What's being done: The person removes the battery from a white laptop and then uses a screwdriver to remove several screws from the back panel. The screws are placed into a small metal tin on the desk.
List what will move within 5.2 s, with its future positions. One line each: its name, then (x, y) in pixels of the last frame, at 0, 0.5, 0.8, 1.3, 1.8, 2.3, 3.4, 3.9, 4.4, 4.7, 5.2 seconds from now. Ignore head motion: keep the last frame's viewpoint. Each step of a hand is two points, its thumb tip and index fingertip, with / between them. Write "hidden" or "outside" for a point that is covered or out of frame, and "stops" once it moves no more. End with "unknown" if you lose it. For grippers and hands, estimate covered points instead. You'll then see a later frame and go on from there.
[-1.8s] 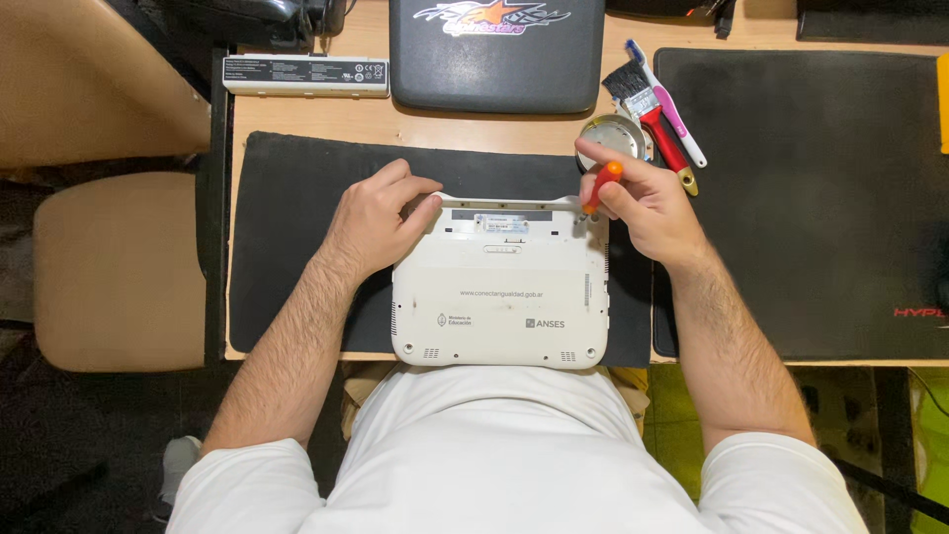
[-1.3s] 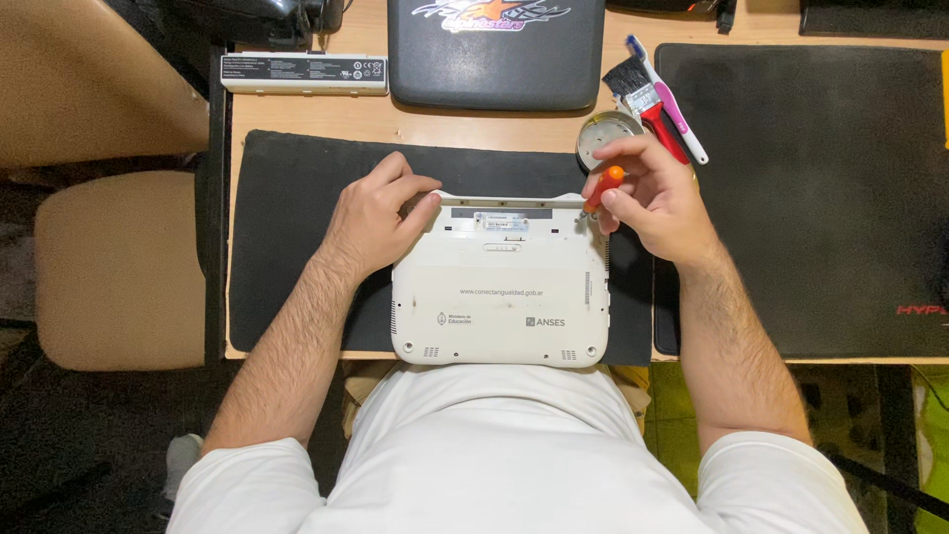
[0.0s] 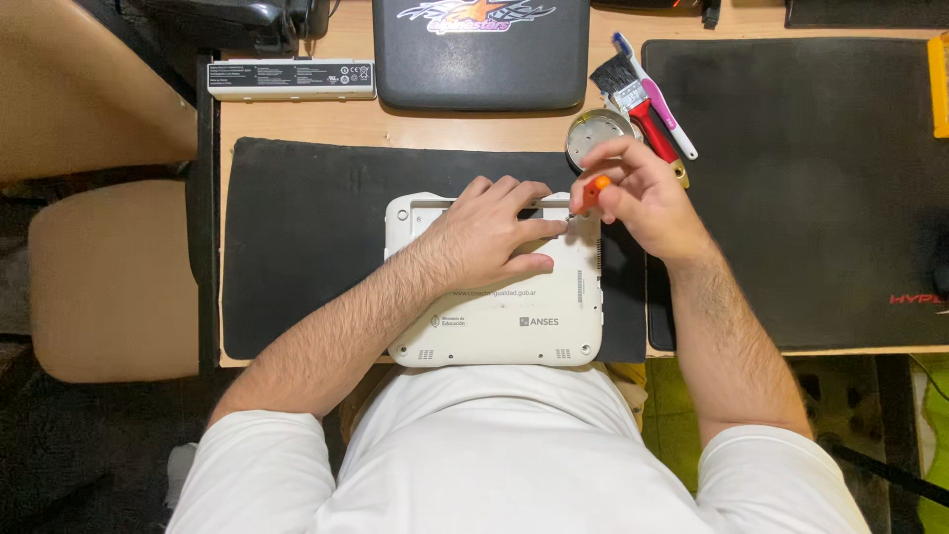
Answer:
right hand: (597, 191)/(582, 162) (592, 184)/(576, 177) (586, 186)/(576, 176) (597, 178)/(567, 150) (594, 177)/(567, 156) (591, 171)/(577, 156) (589, 173)/(580, 159) (589, 175)/(580, 161) (590, 176)/(581, 161) (588, 177)/(579, 162) (579, 214)/(583, 168)

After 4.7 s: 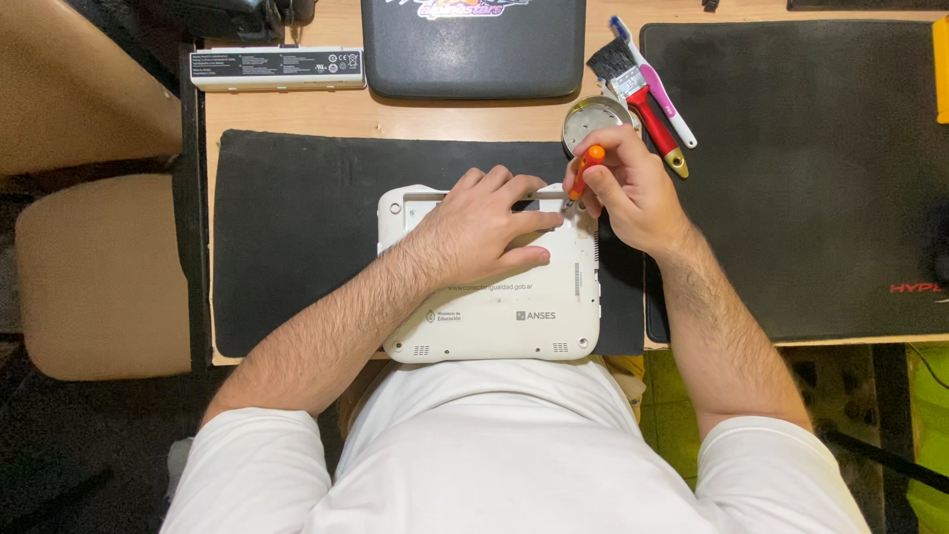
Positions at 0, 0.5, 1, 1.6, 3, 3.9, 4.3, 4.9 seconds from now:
red and orange screwdriver: (584, 174) (590, 191) (590, 185) (587, 180) (584, 178) (668, 138) (685, 133) (620, 156)
left hand: (556, 257)/(554, 222) (552, 254)/(549, 223) (592, 209)/(612, 122) (581, 203)/(609, 119) (550, 211)/(555, 206) (570, 184)/(568, 185) (577, 151)/(582, 137) (408, 176)/(414, 181)
right hand: (586, 168)/(577, 151) (577, 205)/(581, 158) (594, 178)/(583, 166) (603, 165)/(584, 145) (581, 175)/(573, 149) (704, 112)/(681, 104) (715, 95)/(685, 98) (595, 170)/(614, 145)

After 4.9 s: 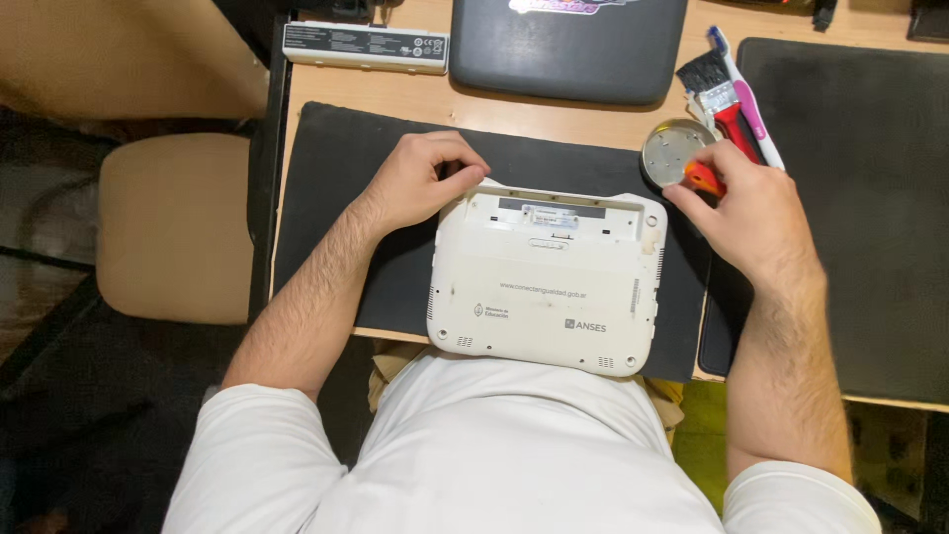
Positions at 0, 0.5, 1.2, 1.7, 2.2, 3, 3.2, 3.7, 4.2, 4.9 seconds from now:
red and orange screwdriver: (701, 179) (652, 175) (492, 178) (474, 181) (486, 187) (473, 181) (476, 181) (474, 176) (483, 173) (479, 187)
left hand: (481, 170)/(486, 176) (477, 184)/(488, 184) (472, 185)/(481, 185) (480, 188)/(482, 188) (480, 185)/(479, 187) (480, 199)/(464, 191) (487, 203)/(466, 192) (479, 207)/(491, 121) (493, 211)/(499, 125) (486, 212)/(501, 129)
right hand: (671, 191)/(697, 168) (640, 184)/(622, 173) (484, 190)/(486, 168) (458, 186)/(451, 167) (478, 183)/(469, 185) (478, 168)/(456, 157) (470, 187)/(462, 169) (485, 165)/(460, 150) (476, 178)/(470, 166) (479, 182)/(468, 175)

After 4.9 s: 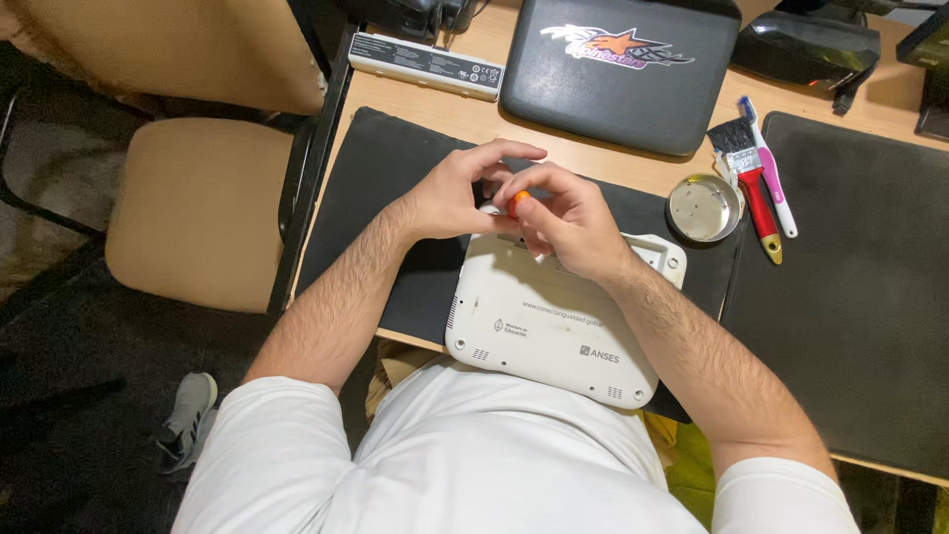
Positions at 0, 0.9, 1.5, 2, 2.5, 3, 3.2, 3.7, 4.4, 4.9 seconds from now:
red and orange screwdriver: (517, 205) (524, 195) (534, 189) (534, 185) (530, 187) (530, 189) (531, 188) (676, 195) (798, 187) (637, 232)
left hand: (518, 230)/(545, 154) (516, 222)/(541, 152) (523, 228)/(538, 155) (524, 205)/(524, 184) (523, 200)/(515, 191) (516, 206)/(516, 203) (515, 207)/(517, 203) (514, 189)/(521, 190) (521, 190)/(524, 194) (528, 204)/(530, 202)
right hand: (519, 200)/(508, 193) (518, 202)/(520, 175) (525, 192)/(522, 171) (524, 188)/(521, 171) (525, 188)/(521, 171) (528, 191)/(518, 174) (529, 188)/(519, 174) (715, 186)/(696, 167) (761, 187)/(764, 188) (617, 243)/(641, 204)

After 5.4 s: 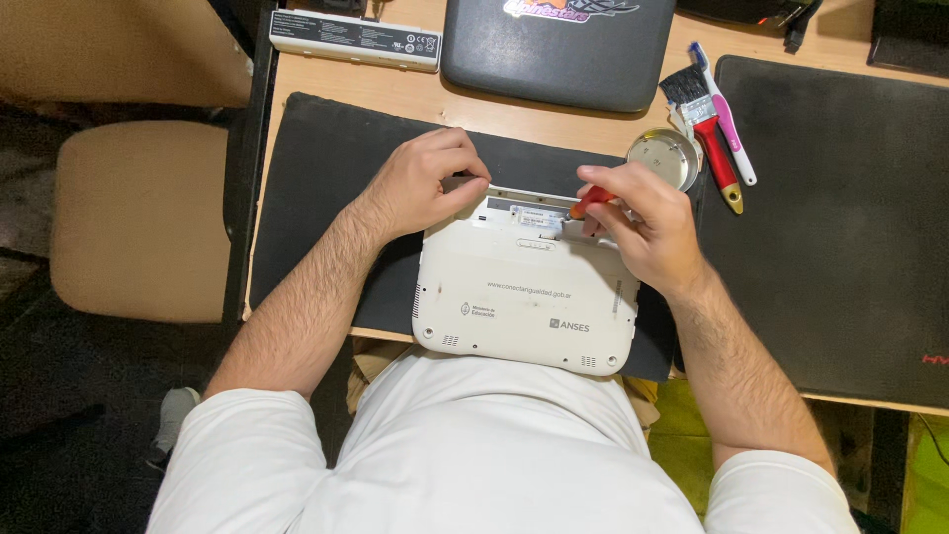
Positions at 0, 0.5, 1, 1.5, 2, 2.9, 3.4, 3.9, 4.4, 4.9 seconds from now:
red and orange screwdriver: (590, 202) (588, 204) (596, 204) (592, 199) (603, 201) (592, 198) (603, 202) (593, 194) (603, 189) (722, 149)
left hand: (485, 179)/(483, 179) (487, 182)/(484, 180) (487, 182)/(485, 181) (487, 186)/(488, 187) (479, 183)/(477, 188) (474, 195)/(489, 185) (479, 193)/(489, 185) (478, 191)/(487, 186) (477, 191)/(486, 187) (469, 191)/(486, 188)
right hand: (590, 200)/(578, 168) (602, 198)/(584, 169) (611, 193)/(597, 172) (617, 177)/(597, 179) (623, 185)/(603, 168) (617, 181)/(585, 176) (600, 201)/(604, 179) (619, 180)/(588, 162) (620, 184)/(606, 164) (765, 127)/(747, 134)

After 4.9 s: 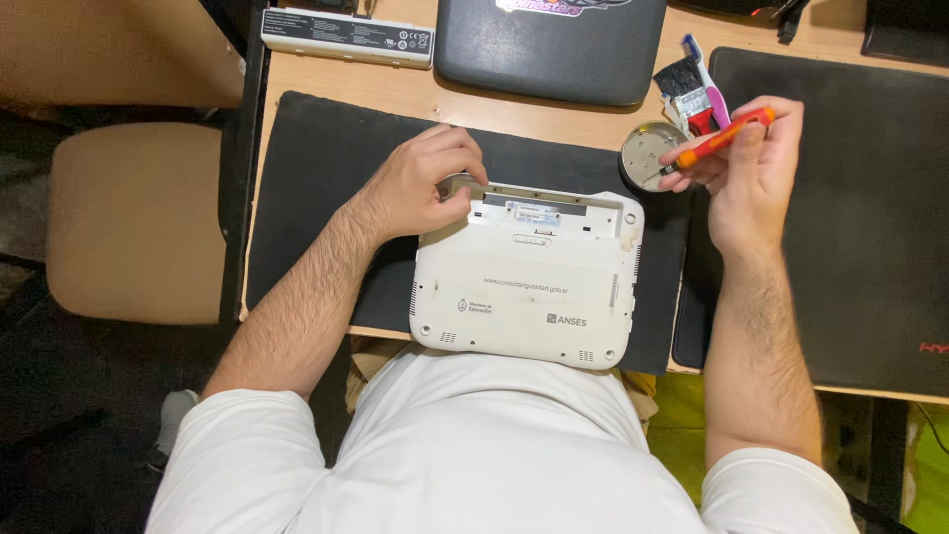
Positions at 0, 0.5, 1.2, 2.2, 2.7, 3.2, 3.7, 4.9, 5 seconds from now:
red and orange screwdriver: (715, 141) (728, 132) (691, 170) (711, 309) (645, 322) (605, 323) (613, 327) (610, 314) (613, 324)
white laptop: (525, 273) (525, 273) (525, 273) (520, 258) (500, 233) stops
left hand: (463, 187)/(479, 185) (455, 167)/(486, 151) (473, 182)/(479, 180) (506, 353)/(505, 268) (541, 329)/(546, 270) (547, 332)/(550, 269) (546, 332)/(548, 268) (544, 335)/(549, 288) (542, 335)/(547, 289)
right hand: (757, 118)/(739, 126) (692, 132)/(703, 133) (657, 176)/(655, 184) (697, 307)/(675, 307) (612, 325)/(677, 287) (589, 327)/(608, 321) (599, 340)/(605, 332) (630, 315)/(601, 306) (621, 338)/(614, 303)

